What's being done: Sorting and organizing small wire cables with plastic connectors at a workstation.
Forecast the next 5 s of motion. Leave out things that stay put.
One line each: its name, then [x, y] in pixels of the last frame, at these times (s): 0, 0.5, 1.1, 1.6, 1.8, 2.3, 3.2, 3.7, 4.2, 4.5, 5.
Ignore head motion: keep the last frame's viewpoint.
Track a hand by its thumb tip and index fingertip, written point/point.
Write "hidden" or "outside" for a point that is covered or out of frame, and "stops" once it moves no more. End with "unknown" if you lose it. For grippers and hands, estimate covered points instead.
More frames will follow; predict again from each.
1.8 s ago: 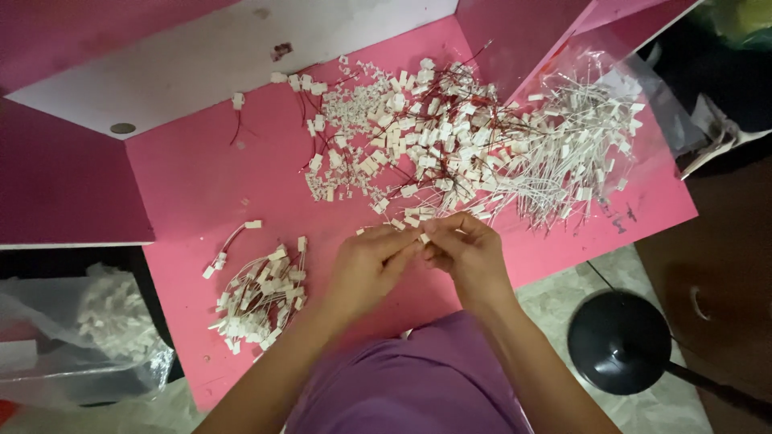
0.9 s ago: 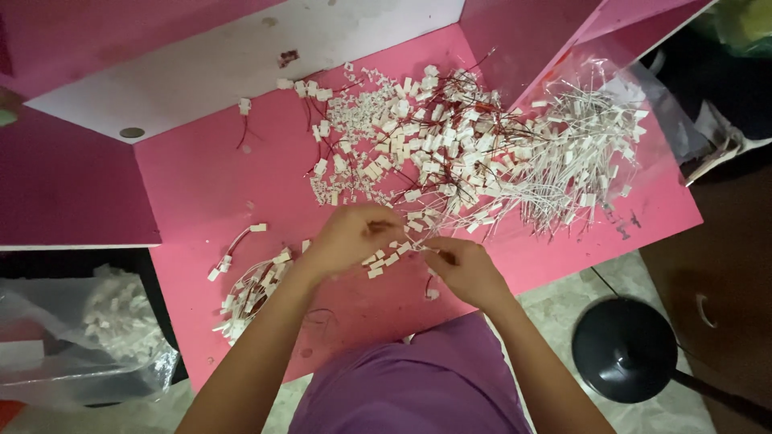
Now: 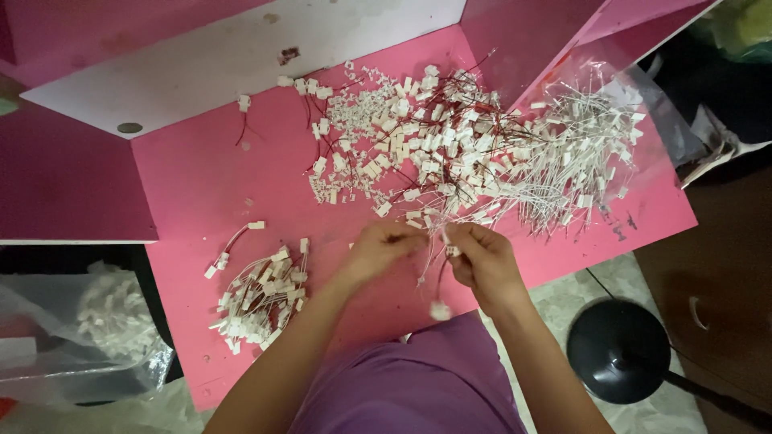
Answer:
red wire cable with white connectors: [442, 277] [418, 295] [458, 281] [442, 246] [444, 248] [434, 249] [436, 242] [437, 244] [418, 254] [435, 243] [436, 247]
white wire cable with connector: [432, 241] [404, 217] [416, 256] [414, 224] [412, 232] [430, 242] [430, 234] [429, 232] [423, 237] [428, 231] [420, 252]
left hand: [424, 244]/[430, 239] [406, 203]/[419, 201] [437, 253]/[444, 258] [427, 245]/[427, 240] [428, 250]/[427, 238] [438, 250]/[436, 235] [430, 250]/[418, 245] [426, 256]/[415, 251] [430, 255]/[422, 250] [430, 246]/[427, 237] [427, 252]/[426, 243]
right hand: [454, 231]/[448, 241] [413, 269]/[413, 262] [467, 226]/[458, 220] [481, 218]/[465, 229] [484, 215]/[466, 227] [462, 223]/[450, 231] [471, 217]/[455, 227] [473, 215]/[452, 229] [450, 224]/[435, 234] [453, 221]/[437, 235] [442, 224]/[430, 230]

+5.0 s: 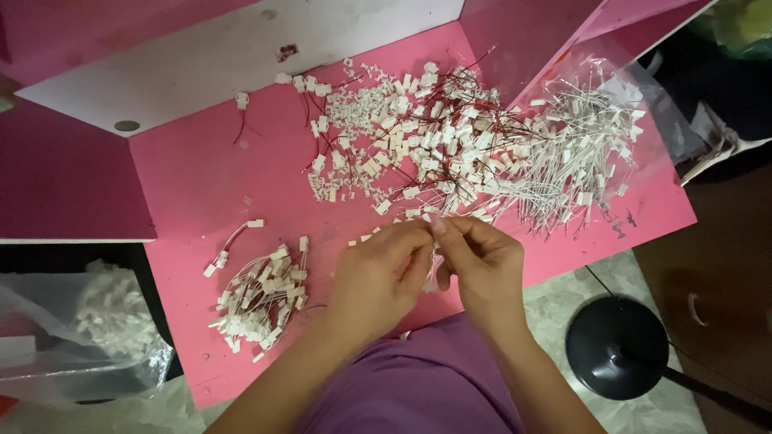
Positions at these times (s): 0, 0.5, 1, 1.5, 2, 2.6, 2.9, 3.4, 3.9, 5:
red wire cable with white connectors: [434, 245] [430, 261] [417, 250] [406, 219] [405, 217] [404, 221] [404, 227] [384, 226] [391, 229] [383, 227]
white wire cable with connector: [418, 250] [412, 265] [407, 247] [401, 220] [400, 219] [400, 222] [394, 225] [382, 229] [389, 233] [380, 231]
left hand: [426, 250]/[424, 241] [358, 209]/[360, 204] [363, 203]/[357, 197] [401, 199]/[407, 188] [410, 218]/[414, 194] [413, 225]/[415, 203] [414, 229]/[417, 216] [405, 227]/[403, 214] [406, 229]/[404, 215] [400, 230]/[398, 215]
right hand: [441, 222]/[429, 228] [451, 241]/[444, 250] [429, 228]/[423, 234] [420, 202]/[410, 212] [426, 206]/[421, 211] [432, 204]/[427, 207] [428, 213]/[425, 218] [732, 176]/[676, 158] [706, 107]/[675, 102] unknown

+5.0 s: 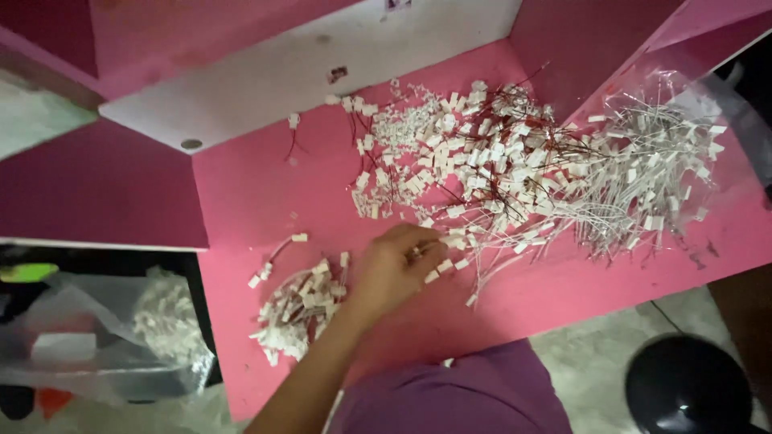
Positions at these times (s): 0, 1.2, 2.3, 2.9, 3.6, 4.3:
red wire cable with white plug: hidden [499, 206] [420, 222] [393, 223] [392, 219] [420, 235]
left hand: [439, 251]/[438, 237] [421, 237]/[418, 233] [418, 230]/[420, 242] [378, 238]/[389, 246] [368, 235]/[392, 237] [425, 263]/[425, 240]

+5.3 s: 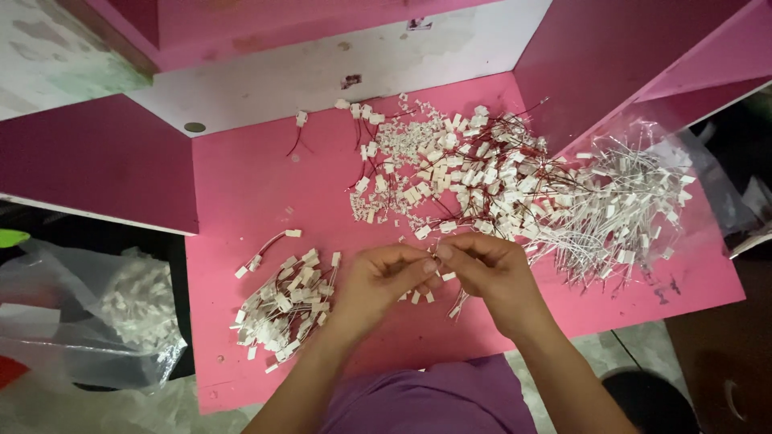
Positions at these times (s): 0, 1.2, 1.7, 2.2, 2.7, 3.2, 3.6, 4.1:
red wire cable with white plug: [422, 259] [409, 298] [405, 300] [408, 290] [405, 300] [408, 298] [423, 284] [425, 283]
small white connector housing: [435, 254] [436, 256] [435, 257] [432, 260] [447, 266] stops
left hand: [428, 264]/[437, 266] [420, 269]/[426, 261] [417, 266]/[427, 270] [422, 276]/[428, 276] [417, 280]/[423, 285] stops
right hand: [448, 252]/[439, 250] [447, 255]/[440, 260] [444, 259]/[437, 267] [444, 258]/[435, 260] [460, 272]/[444, 256] [466, 268]/[448, 260] [466, 266]/[444, 258] [458, 271]/[439, 264]

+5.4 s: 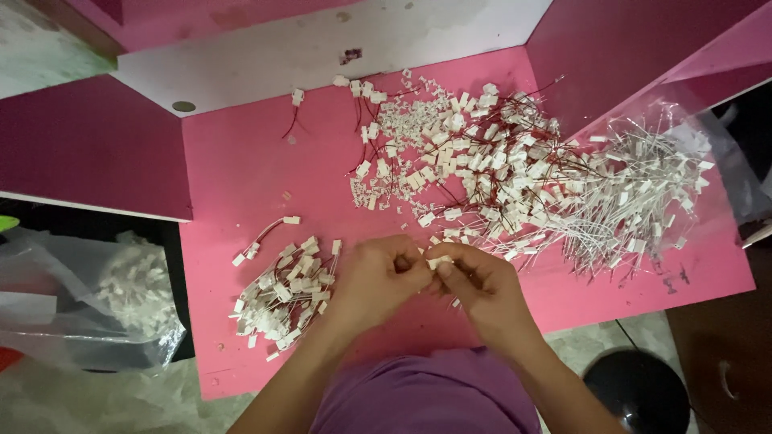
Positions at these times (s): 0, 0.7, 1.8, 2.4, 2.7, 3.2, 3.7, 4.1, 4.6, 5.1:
red wire cable with white plug: [420, 265] [410, 275] [436, 261] [462, 262] [489, 296] [427, 313] [424, 345] [461, 312] [452, 306] [446, 270]
small white connector housing: [439, 262] [437, 269] [464, 252] [492, 266] [515, 291] [458, 298] [440, 327] [488, 281] [483, 279] [475, 265]
white wire cable with connector: hidden hidden hidden hidden [465, 264] [453, 274] [426, 271] [428, 307] [428, 293] [427, 295]
left hand: [424, 268]/[419, 269] [392, 222]/[394, 212] [452, 265]/[453, 246] [473, 267]/[478, 254] [472, 258]/[460, 253] [444, 289]/[440, 285] [426, 236]/[438, 235] [456, 279]/[466, 288] [450, 268]/[457, 280] [443, 280]/[437, 289]
right hand: [441, 266]/[425, 259] [447, 258]/[437, 263] [479, 246]/[474, 245] [509, 257]/[503, 258] [517, 274]/[509, 283] [456, 281]/[445, 289] [433, 307]/[423, 313] [481, 253]/[464, 245] [480, 250]/[468, 249] [494, 267]/[479, 251]

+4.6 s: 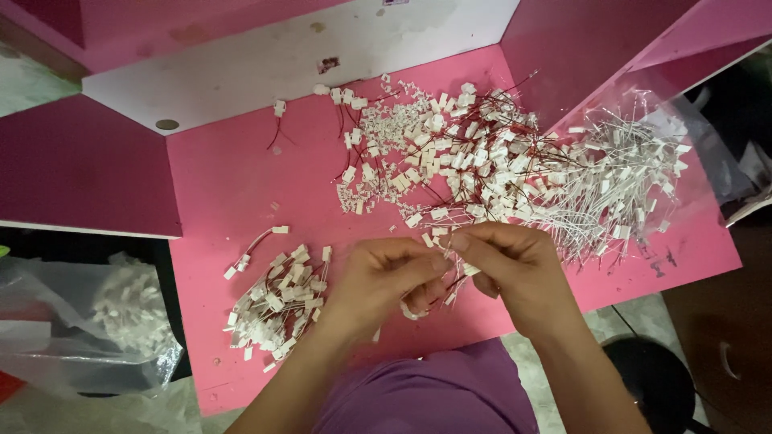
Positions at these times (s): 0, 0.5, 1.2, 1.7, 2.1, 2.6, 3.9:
red wire cable with white plug: [440, 297] [433, 261] [433, 267] [431, 266] [429, 260] [422, 262] [436, 277]
small white connector housing: [470, 269] [460, 255] [461, 258] [459, 260] [459, 250] [441, 257] [457, 268]
white wire cable with connector: [416, 286] [415, 288] [411, 282] [410, 281] [425, 263] [420, 264] [426, 279]
left hand: [436, 260]/[444, 271] [430, 272]/[425, 281] [422, 269]/[414, 279] [416, 266]/[409, 276] [425, 268]/[414, 277] [422, 266]/[416, 273] [386, 236]/[385, 239]
right hand: [465, 240]/[454, 240] [479, 256]/[463, 240] [465, 264]/[449, 253] [463, 266]/[448, 258] [463, 256]/[446, 244] [442, 264]/[428, 251] [460, 261]/[452, 262]

